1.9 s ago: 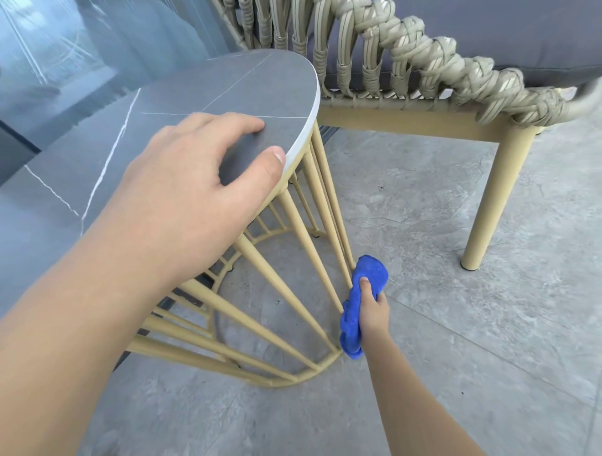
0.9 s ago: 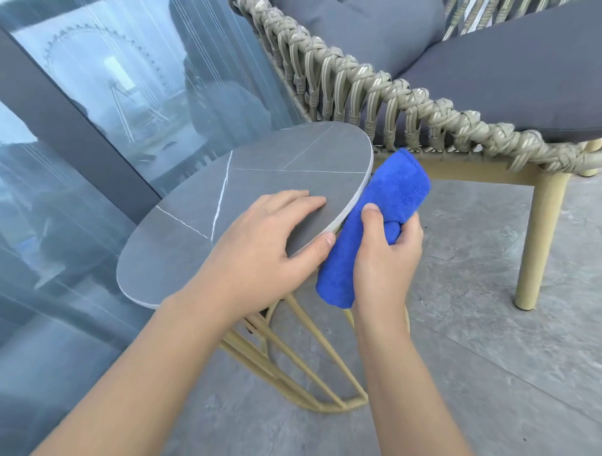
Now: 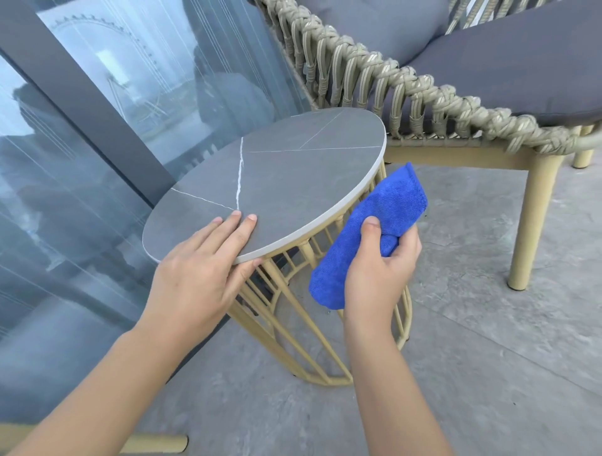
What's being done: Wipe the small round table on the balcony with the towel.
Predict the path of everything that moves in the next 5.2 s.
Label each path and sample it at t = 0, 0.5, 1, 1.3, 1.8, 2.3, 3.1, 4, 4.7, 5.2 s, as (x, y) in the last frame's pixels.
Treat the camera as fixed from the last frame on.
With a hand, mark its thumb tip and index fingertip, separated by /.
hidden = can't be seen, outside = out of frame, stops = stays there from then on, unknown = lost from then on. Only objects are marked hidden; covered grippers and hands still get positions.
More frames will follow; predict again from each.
blue towel: (369, 230) (427, 199) (425, 240) (432, 275) (432, 336) (429, 317) (425, 243) (361, 299) (370, 270) (374, 223)
small round table with gray top and gold frame: (287, 216) (322, 215) (329, 216) (329, 221) (328, 227) (321, 231) (311, 223) (308, 230) (292, 225) (282, 226)
left hand: (256, 251)/(248, 219) (339, 232)/(317, 203) (373, 227)/(357, 184) (375, 226)/(358, 185) (369, 225)/(356, 186) (371, 226)/(358, 185) (356, 243)/(347, 198) (277, 270)/(264, 220) (287, 253)/(261, 221) (325, 213)/(282, 215)
right hand: (374, 221)/(384, 207) (432, 176)/(430, 170) (432, 225)/(424, 225) (435, 260)/(429, 264) (441, 322)/(430, 329) (437, 306)/(425, 307) (399, 244)/(436, 227) (334, 294)/(387, 273) (362, 261)/(378, 245) (366, 207)/(368, 210)

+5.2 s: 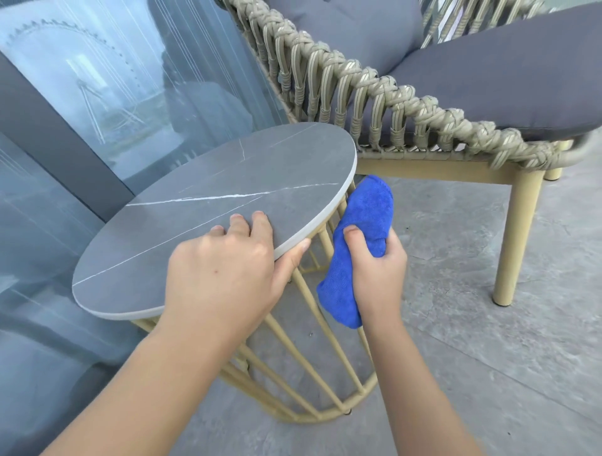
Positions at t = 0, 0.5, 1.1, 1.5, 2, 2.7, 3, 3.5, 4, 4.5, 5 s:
blue towel: (357, 244) (376, 183) (369, 246) (381, 290) (385, 327) (365, 242) (363, 213) (328, 292) (316, 292) (351, 255) (370, 219)
small round table with gray top and gold frame: (249, 254) (260, 230) (266, 238) (267, 240) (268, 242) (264, 244) (254, 240) (245, 244) (244, 248) (253, 242) (266, 238)
left hand: (300, 238)/(251, 239) (321, 216)/(284, 219) (328, 208)/(309, 174) (327, 207)/(308, 174) (326, 206)/(308, 177) (329, 209)/(311, 179) (322, 205)/(310, 187) (242, 272)/(232, 224) (219, 282)/(203, 233) (270, 251)/(235, 224) (333, 198)/(277, 222)
right hand: (347, 227)/(350, 230) (386, 146)/(391, 139) (372, 222)/(362, 232) (386, 271)/(373, 280) (391, 301)/(380, 309) (371, 220)/(359, 220) (369, 192)/(362, 195) (333, 290)/(348, 271) (314, 284)/(335, 262) (354, 242)/(350, 244) (367, 201)/(370, 216)

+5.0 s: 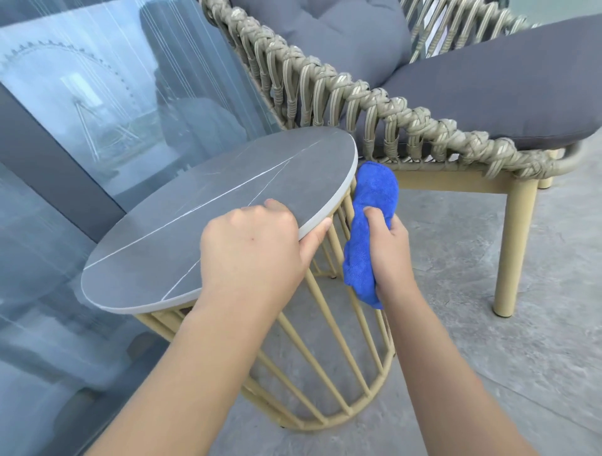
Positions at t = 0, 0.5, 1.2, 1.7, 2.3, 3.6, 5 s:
blue towel: (367, 230) (357, 209) (381, 300) (391, 344) (375, 305) (334, 288) (375, 232)
small round table with gray top and gold frame: (259, 254) (253, 247) (262, 251) (266, 252) (258, 256) (241, 257) (254, 261)
left hand: (328, 210)/(270, 236) (308, 203)/(283, 190) (309, 205)/(283, 190) (304, 205)/(286, 195) (303, 210)/(274, 224) (208, 289)/(198, 241) (283, 226)/(273, 214)
right hand: (363, 211)/(367, 227) (363, 189)/(358, 183) (382, 282)/(380, 297) (393, 323)/(383, 328) (378, 288)/(374, 295) (340, 276)/(346, 263) (378, 211)/(372, 206)

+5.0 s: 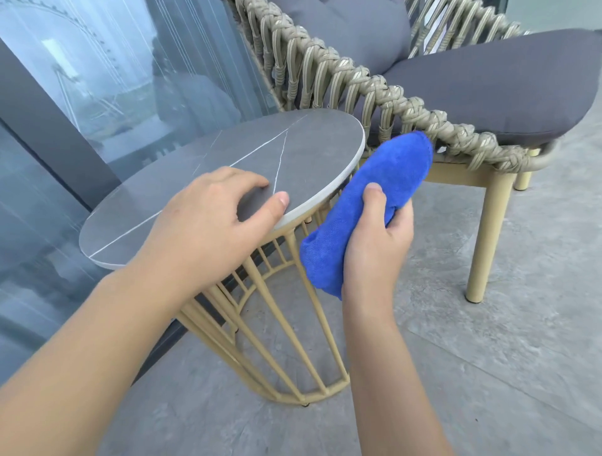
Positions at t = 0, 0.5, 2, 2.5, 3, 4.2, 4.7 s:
blue towel: (365, 207) (355, 239) (362, 302) (347, 224) (343, 242) (351, 210) (335, 191)
small round table with gray top and gold frame: (252, 226) (252, 224) (254, 228) (248, 227) (248, 222) (240, 227) (240, 224)
left hand: (283, 192)/(272, 185) (292, 189)/(279, 182) (306, 201)/(279, 181) (304, 205)/(278, 185) (262, 239)/(251, 195) (300, 204)/(235, 229) (291, 202)/(268, 183)
right hand: (369, 188)/(364, 183) (359, 221)/(356, 218) (368, 289)/(361, 294) (354, 206)/(356, 197) (341, 242)/(359, 229) (345, 203)/(343, 204) (332, 188)/(340, 176)

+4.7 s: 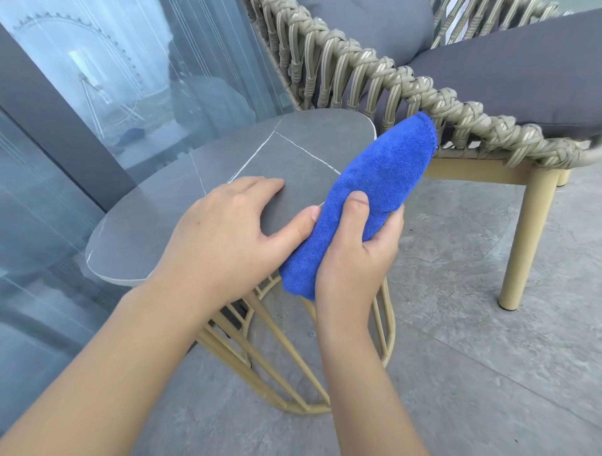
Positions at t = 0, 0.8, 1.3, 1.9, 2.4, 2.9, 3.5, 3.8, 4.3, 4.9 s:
blue towel: (362, 196) (365, 271) (377, 321) (380, 357) (369, 303) (348, 229) (314, 279) (331, 268) (372, 224) (356, 242)
small round table with gray top and gold frame: (259, 233) (258, 229) (261, 231) (261, 230) (262, 230) (263, 231) (269, 224) (269, 227) (264, 236) (260, 236)
left hand: (315, 209)/(288, 187) (315, 207)/(280, 199) (315, 207)/(280, 200) (314, 206)/(281, 194) (314, 208)/(286, 187) (308, 213)/(280, 202) (207, 267)/(188, 223) (230, 261)/(200, 225) (310, 231)/(235, 251) (299, 230)/(277, 183)
right hand: (359, 192)/(367, 178) (371, 267)/(375, 254) (386, 315)/(383, 311) (390, 341)/(382, 341) (379, 294)/(377, 288) (340, 218)/(368, 198) (306, 275)/(346, 250) (335, 258)/(355, 234) (370, 208)/(363, 203) (357, 222)/(368, 210)

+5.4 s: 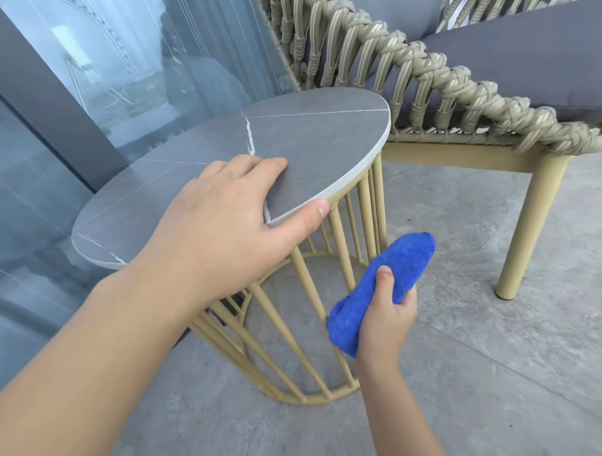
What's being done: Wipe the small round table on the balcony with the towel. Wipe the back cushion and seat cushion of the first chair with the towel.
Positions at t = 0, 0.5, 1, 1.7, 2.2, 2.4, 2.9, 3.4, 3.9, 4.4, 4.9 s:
blue towel: (378, 288) (382, 350) (378, 337) (362, 213) (339, 129) (282, 110) (297, 166) hidden hidden hidden hidden
left hand: (322, 201)/(291, 158) (320, 201)/(288, 172) (320, 199)/(287, 168) (318, 206)/(287, 169) (220, 127)/(232, 146) (217, 124)/(218, 136) (218, 156)/(224, 179) outside unknown
right hand: (384, 267)/(378, 266) (392, 325)/(384, 330) (389, 314)/(381, 315) (354, 192)/(368, 179) (327, 100)/(333, 78) (244, 78)/(260, 79) (244, 164)/(253, 150) unknown

